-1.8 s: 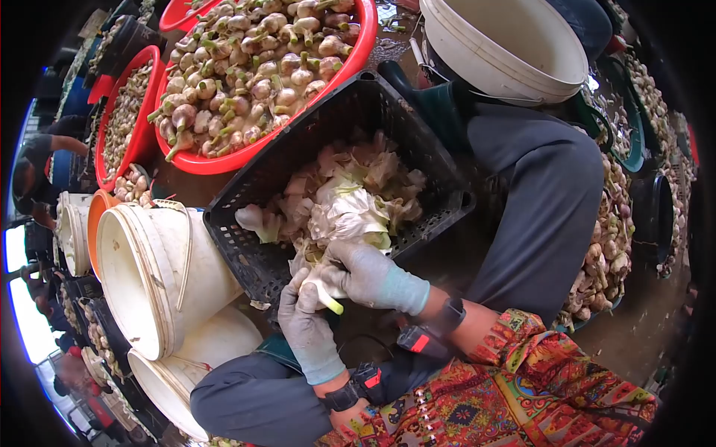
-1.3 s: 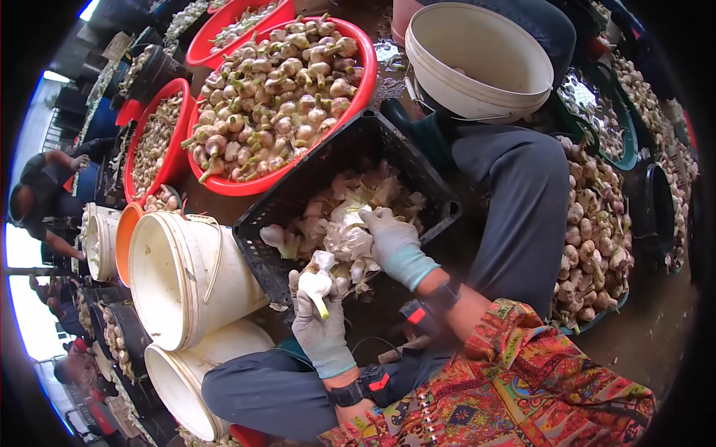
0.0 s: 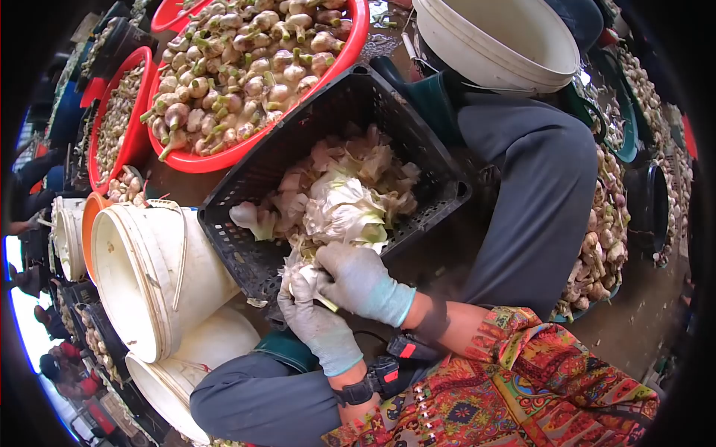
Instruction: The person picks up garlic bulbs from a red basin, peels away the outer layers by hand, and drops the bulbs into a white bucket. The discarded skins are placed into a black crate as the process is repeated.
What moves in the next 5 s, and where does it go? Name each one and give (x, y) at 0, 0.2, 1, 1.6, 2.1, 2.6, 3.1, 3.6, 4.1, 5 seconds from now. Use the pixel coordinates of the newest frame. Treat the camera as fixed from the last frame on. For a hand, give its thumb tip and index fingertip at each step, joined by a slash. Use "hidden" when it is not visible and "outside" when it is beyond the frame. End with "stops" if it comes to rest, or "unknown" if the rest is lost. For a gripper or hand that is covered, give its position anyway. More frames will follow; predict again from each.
garlic bulb: (307, 280) (306, 280) (310, 278) (312, 303) (229, 299) hidden hidden hidden hidden hidden
garlic bulb: hidden hidden hidden hidden hidden hidden (278, 80) (295, 234) (308, 296) (302, 297)
left hand: (291, 279)/(297, 270) (286, 281)/(295, 269) (289, 279)/(317, 260) (256, 309)/(282, 266) (197, 311)/(228, 274) (182, 129)/(194, 125) (276, 91)/(275, 79) (258, 240)/(281, 223) (271, 292)/(286, 276) (311, 287)/(290, 268)
right hand: (321, 278)/(323, 266) (323, 264)/(326, 255) (314, 277)/(323, 271) (305, 284)/(308, 278) (329, 259)/(331, 254) (338, 243)/(341, 233) (332, 214)/(340, 216) (333, 253)/(319, 214) (334, 279)/(333, 290) (321, 277)/(319, 268)

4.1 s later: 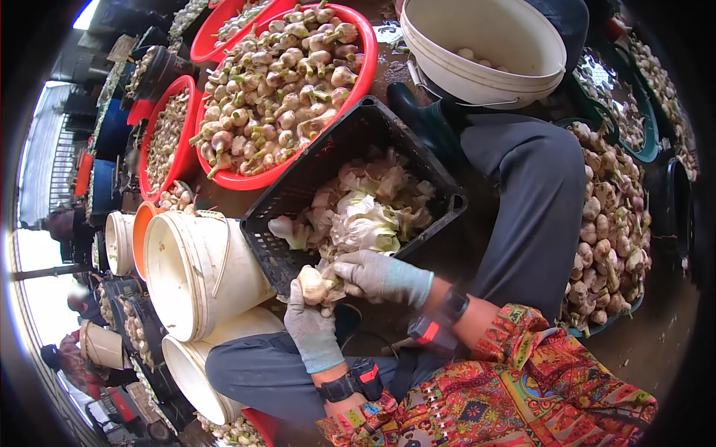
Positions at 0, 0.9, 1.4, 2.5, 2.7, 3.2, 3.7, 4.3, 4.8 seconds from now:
garlic bulb: (313, 285) (312, 288) (293, 289) (308, 272) (306, 269) (329, 262) (147, 266) hidden hidden
garlic bulb: hidden hidden hidden hidden hidden hidden hidden (284, 131) (306, 249)
left hand: (289, 284)/(303, 273) (322, 283)/(309, 268) (279, 302)/(287, 273) (310, 289)/(321, 270) (306, 286)/(324, 269) (320, 280)/(334, 269) (173, 205)/(187, 189) (285, 126)/(284, 127) (280, 246)/(311, 247)
right hand: (335, 274)/(337, 285) (329, 273)/(328, 267) (346, 245)/(350, 231) (359, 211)/(368, 208) (335, 249)/(331, 236) (337, 242)/(339, 240) (336, 240)/(341, 237) (346, 223)/(350, 221) (335, 247)/(324, 214)

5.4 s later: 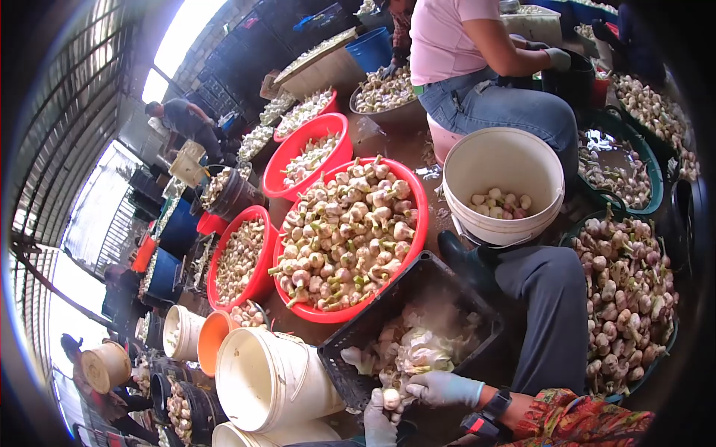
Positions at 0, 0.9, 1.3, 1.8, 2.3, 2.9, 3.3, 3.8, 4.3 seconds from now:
garlic bulb: (390, 398) (393, 390) (378, 387) (394, 379) (394, 378) (387, 385) (376, 384) (365, 385) (383, 387)
left hand: (377, 393)/(389, 400) (386, 388)/(392, 381) (364, 393)/(378, 382) (387, 385)/(389, 374) (398, 384)/(393, 376) (386, 394)/(385, 387) (376, 393)/(376, 383) (362, 390)/(369, 382) (383, 395)/(386, 386)
right hand: (408, 391)/(407, 391) (400, 381)/(407, 377) (397, 387)/(399, 379) (407, 375)/(408, 372) (405, 367)/(407, 361) (411, 347)/(409, 352) (422, 354)/(423, 349) (388, 387)/(383, 366) (398, 378)/(398, 368)

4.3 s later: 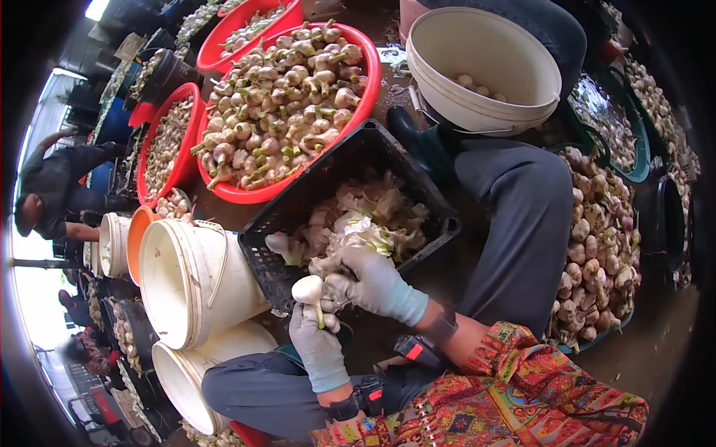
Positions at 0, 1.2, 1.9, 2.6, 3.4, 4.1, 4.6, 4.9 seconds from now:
large garlic bulb: hidden hidden hidden (269, 145) (342, 220) (307, 296) (306, 302) (323, 302)
left hand: (308, 301)/(312, 288) (315, 298)/(320, 286) (314, 307)/(318, 294) (275, 142)/(274, 139) (319, 257)/(314, 249) (282, 298)/(302, 288) (286, 301)/(306, 293) (314, 295)/(318, 286)
right hand: (325, 281)/(326, 267) (346, 252)/(353, 247) (336, 263)/(340, 256) (340, 263)/(344, 259) (368, 211)/(346, 231) (329, 302)/(320, 282) (332, 290)/(336, 276) (342, 300)/(344, 294)

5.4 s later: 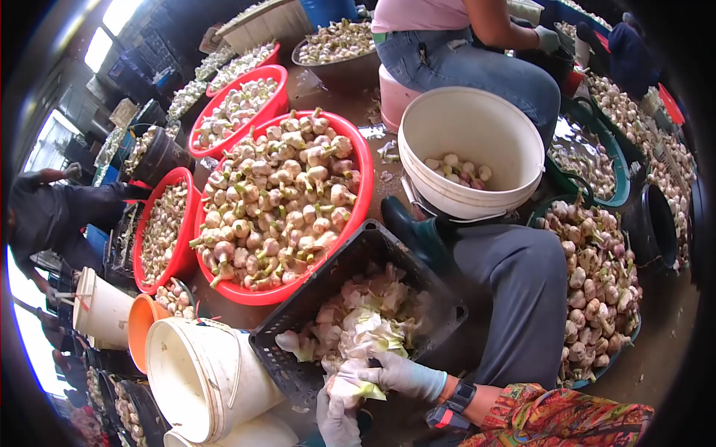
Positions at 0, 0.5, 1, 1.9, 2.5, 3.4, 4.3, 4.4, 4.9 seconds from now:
large garlic bulb: (346, 386) (325, 395) (335, 387) (341, 380) (344, 376) (222, 441) hidden hidden hidden
garlic bulb: hidden hidden hidden hidden hidden hidden (275, 249) (276, 251) (323, 382)
left hand: (335, 397)/(341, 379) (327, 396)/(325, 386) (336, 395)/(323, 379) (341, 401)/(345, 381) (336, 392)/(341, 379) outside (282, 252)/(267, 242) (280, 250)/(271, 241) (316, 386)/(324, 380)
right hand: (355, 374)/(346, 372) (370, 349)/(368, 336) (353, 385)/(357, 377) (360, 368)/(353, 363) (358, 348)/(365, 345) (372, 349)/(371, 340) (358, 346)/(361, 342) (357, 345)/(361, 340) (351, 391)/(336, 364)

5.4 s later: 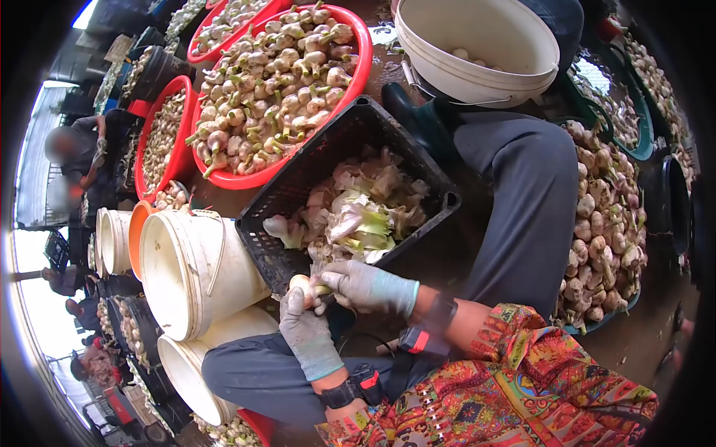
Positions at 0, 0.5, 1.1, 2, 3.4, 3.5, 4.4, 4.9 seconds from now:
garlic bulb: (303, 289) (318, 277) (289, 280) (308, 270) hidden hidden hidden hidden
garlic bulb: hidden hidden hidden hidden (281, 152) (284, 156) (303, 277) (318, 278)
left hand: (288, 293)/(298, 283) (307, 284)/(311, 267) (274, 296)/(274, 270) (302, 284)/(308, 267) (283, 158)/(278, 148) (286, 162)/(279, 154) (295, 274)/(302, 278) (315, 273)/(319, 275)
right hand: (324, 282)/(320, 290) (323, 270)/(325, 259) (341, 249)/(347, 224) (354, 211)/(362, 207) (339, 218)/(340, 215) (343, 220)/(342, 216) (323, 288)/(312, 267) (331, 284)/(332, 273)

